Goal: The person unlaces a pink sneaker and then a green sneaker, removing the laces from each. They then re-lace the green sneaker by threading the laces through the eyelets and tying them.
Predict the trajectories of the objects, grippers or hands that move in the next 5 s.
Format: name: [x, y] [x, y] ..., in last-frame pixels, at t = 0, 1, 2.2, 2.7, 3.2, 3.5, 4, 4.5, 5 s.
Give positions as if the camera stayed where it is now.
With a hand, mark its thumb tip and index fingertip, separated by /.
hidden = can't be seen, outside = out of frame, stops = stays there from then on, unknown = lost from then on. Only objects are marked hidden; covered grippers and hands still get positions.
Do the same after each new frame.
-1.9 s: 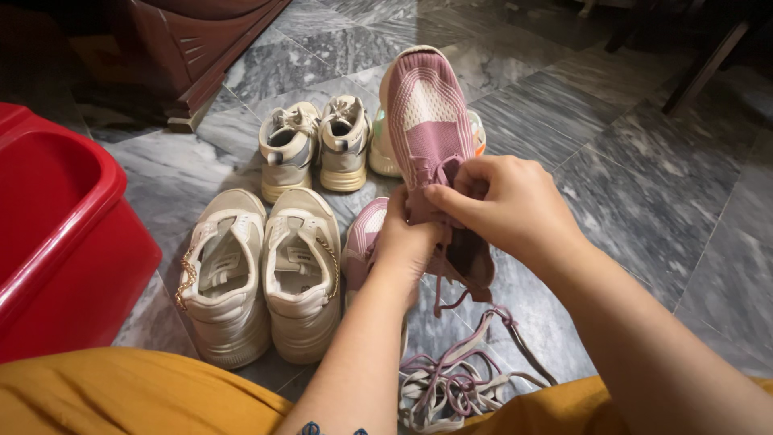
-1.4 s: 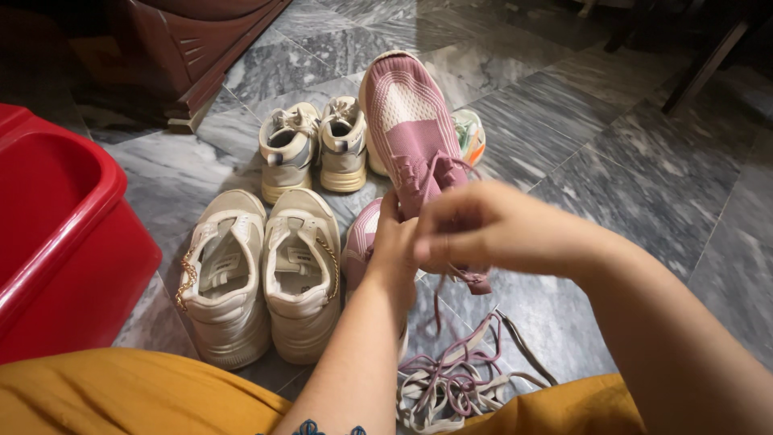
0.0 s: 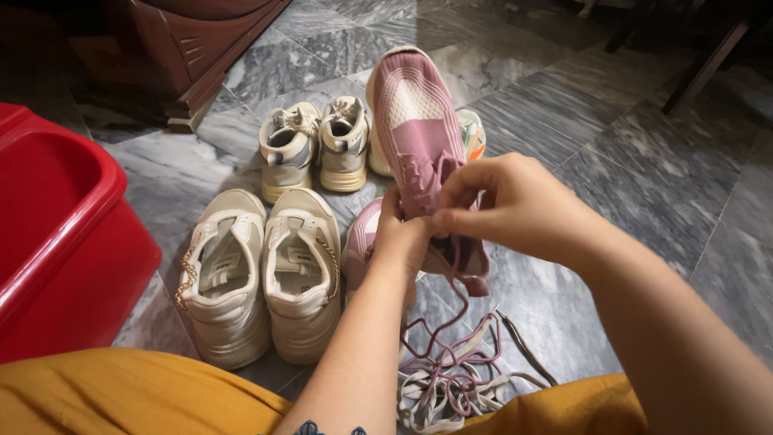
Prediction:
pink knit sneaker: [425, 155] [423, 151] [435, 186] [486, 259] [455, 273] [447, 273] [445, 275] [419, 272] [420, 285]
pink shoelace: [447, 248] [450, 254] [543, 287] [581, 295] [530, 313] [522, 317] [488, 332] [469, 333] [472, 310]
pink knit sneaker: [359, 248] [359, 248] [359, 248] [359, 248] [359, 248] [359, 248] [356, 265] [348, 272] [349, 278]
white sneaker with gold chain: [301, 275] [301, 275] [301, 275] [301, 275] [301, 275] [301, 275] [301, 275] [270, 272] [269, 276]
white sneaker with gold chain: [225, 278] [225, 278] [225, 278] [225, 278] [225, 278] [225, 278] [225, 278] [190, 271] [188, 276]
left hand: [444, 219]/[417, 186] [442, 212]/[416, 181] [445, 213]/[440, 212] [470, 242]/[437, 251] [456, 249]/[425, 222] [443, 277]/[426, 231] [445, 287]/[429, 241] [414, 279]/[397, 241] [429, 271]/[412, 233]
right hand: [435, 224]/[447, 216] [432, 238]/[441, 234] [471, 227]/[489, 191] [529, 237]/[521, 241] [480, 267]/[474, 281] [463, 296]/[473, 306] [440, 281]/[433, 275] [417, 280]/[410, 267] [426, 264]/[420, 251]

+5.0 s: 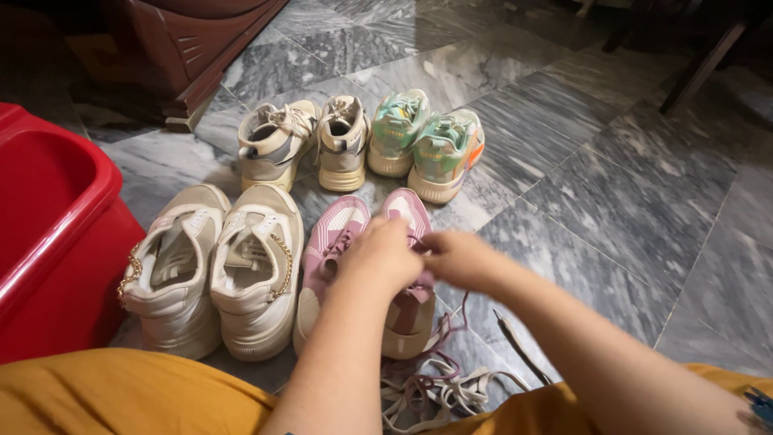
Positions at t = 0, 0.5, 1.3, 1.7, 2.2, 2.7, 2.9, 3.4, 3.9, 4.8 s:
pink knit sneaker: [411, 284] [381, 272] stops
pink shoelace: [463, 308] [493, 279] [509, 262] [468, 274] [462, 386] stops
green and white sneaker: [446, 155] [446, 155] [446, 155] [446, 155] [440, 156] [439, 156] [445, 160] [485, 161] [459, 170] [467, 254]
pale green shoelace: [444, 129] [444, 129] [444, 129] [444, 129] [444, 128] [445, 128] [449, 134] [481, 131] [440, 142] [457, 233]
left hand: [419, 270]/[402, 232] [433, 161]/[441, 183] [477, 247]/[492, 236] [486, 244]/[481, 267] [460, 289]/[459, 270] [435, 284]/[451, 278] [433, 284]/[449, 278] [434, 268]/[430, 252] [440, 199]/[436, 213] [441, 295]/[422, 244]
right hand: [417, 263]/[411, 250] [469, 204]/[464, 220] [529, 176]/[515, 212] [464, 200]/[463, 199] [436, 188]/[447, 139] [444, 188]/[447, 149] [436, 200]/[455, 161] [491, 195]/[485, 169] [524, 273]/[497, 245] [493, 289]/[499, 230]

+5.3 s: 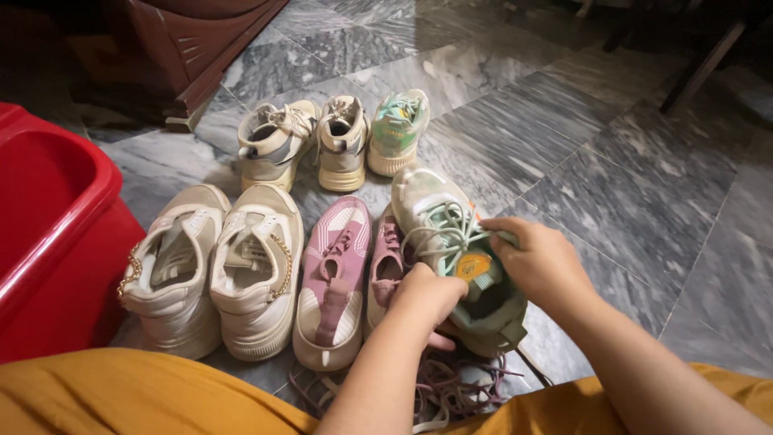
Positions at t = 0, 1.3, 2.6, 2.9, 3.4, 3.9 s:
green and white sneaker: [461, 257] [470, 264] stops
pale green shoelace: [444, 232] [450, 225] [517, 215] [458, 223] [458, 231] [466, 230]
left hand: [464, 292]/[445, 281] [470, 265]/[449, 242] [487, 253]/[476, 249] [475, 249]/[466, 247] [459, 235]/[452, 238] [464, 238]/[456, 238]
right hand: [496, 245]/[490, 225] [474, 244]/[474, 239] [743, 55]/[738, 77] [702, 113]/[676, 107] [474, 255]/[471, 238] [488, 222]/[485, 233]

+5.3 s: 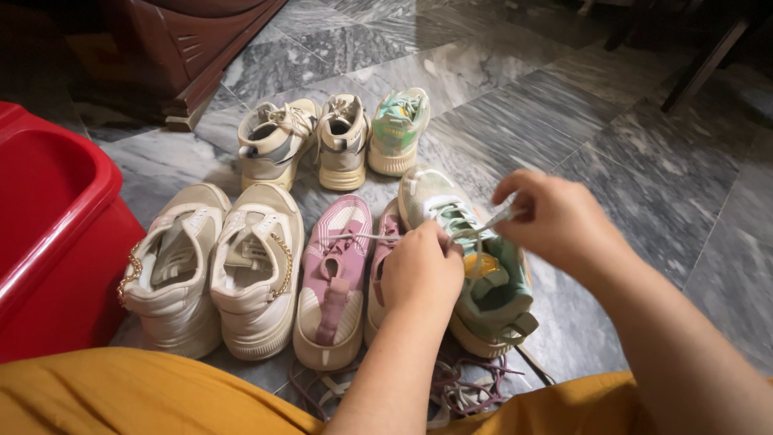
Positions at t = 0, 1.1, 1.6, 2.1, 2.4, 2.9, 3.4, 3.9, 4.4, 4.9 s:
green and white sneaker: [473, 263] [473, 263] [480, 191] [507, 123] [489, 131] [468, 136] [469, 123] [518, 121] [470, 133] [432, 145]
pale green shoelace: [464, 230] [456, 230] [464, 167] [523, 106] [501, 121] [480, 133] [483, 123] [533, 127] [480, 139] [437, 157]
left hand: [457, 249]/[444, 247] [443, 218]/[436, 223] [308, 188]/[310, 177] [468, 216]/[421, 172] [452, 219]/[437, 206] [432, 197]/[429, 197] [535, 185]/[526, 182] [491, 208]/[423, 189] [454, 228]/[428, 220] [426, 234]/[410, 222]
right hand: [498, 229]/[501, 207] [495, 273]/[496, 267] [537, 214]/[529, 201] [550, 168]/[549, 150] [538, 171]/[538, 152] [524, 180]/[526, 160] [528, 190]/[533, 168] [551, 182]/[546, 174] [509, 197]/[498, 185] [483, 227]/[498, 182]

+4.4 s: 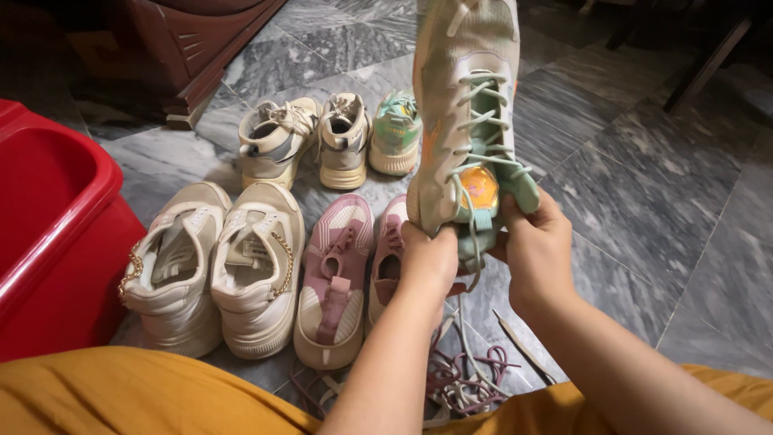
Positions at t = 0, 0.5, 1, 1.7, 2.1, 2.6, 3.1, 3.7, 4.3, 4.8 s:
green and white sneaker: [471, 133] [433, 145] [453, 152] [457, 157] [447, 159] [452, 159] stops
pale green shoelace: [481, 139] [438, 158] [464, 164] [466, 167] [456, 175] [462, 175] [465, 163] [472, 181] [473, 167] [472, 181]
left hand: [454, 228]/[428, 220] [427, 234]/[411, 223] [439, 252]/[419, 232] [439, 256]/[411, 240] [438, 254]/[415, 238] [439, 262]/[415, 245] [435, 269]/[412, 238] [440, 260]/[411, 235] [446, 255]/[409, 235] [437, 255]/[413, 238]
right hand: [510, 197]/[499, 185] [484, 227]/[498, 182] [449, 220]/[447, 204] [455, 212]/[466, 210] [493, 161]/[475, 184] [525, 147]/[493, 169] [445, 210]/[449, 182] [501, 151]/[488, 164] [450, 228]/[472, 203] [524, 143]/[517, 159]

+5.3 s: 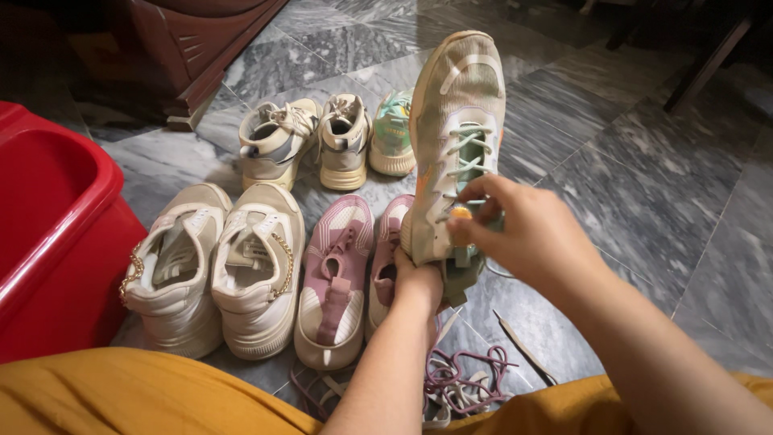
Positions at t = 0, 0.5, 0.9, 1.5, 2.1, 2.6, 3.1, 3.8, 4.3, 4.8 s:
green and white sneaker: [457, 162] [455, 161] [465, 162] [480, 166] [455, 162] [458, 164] [468, 163] [473, 167] [473, 166] [479, 166]
pale green shoelace: [467, 167] [471, 180] [475, 167] [491, 175] [467, 187] [467, 187] [478, 183] [480, 184] [483, 183] [488, 181]
left hand: [443, 251]/[413, 236] [439, 261]/[410, 236] [448, 249]/[410, 236] [455, 249]/[402, 241] [437, 264]/[404, 243] [443, 253]/[407, 234] [446, 262]/[401, 244] [440, 265]/[400, 238] [441, 272]/[403, 239] [441, 268]/[396, 237]
right hand: [451, 226]/[467, 197] [520, 151]/[513, 174] [461, 221]/[482, 200] [462, 200]/[449, 225] [508, 179]/[504, 169] [455, 229]/[437, 222] [457, 220]/[456, 224] [452, 228]/[444, 229] [448, 234]/[447, 228] [455, 233]/[477, 212]

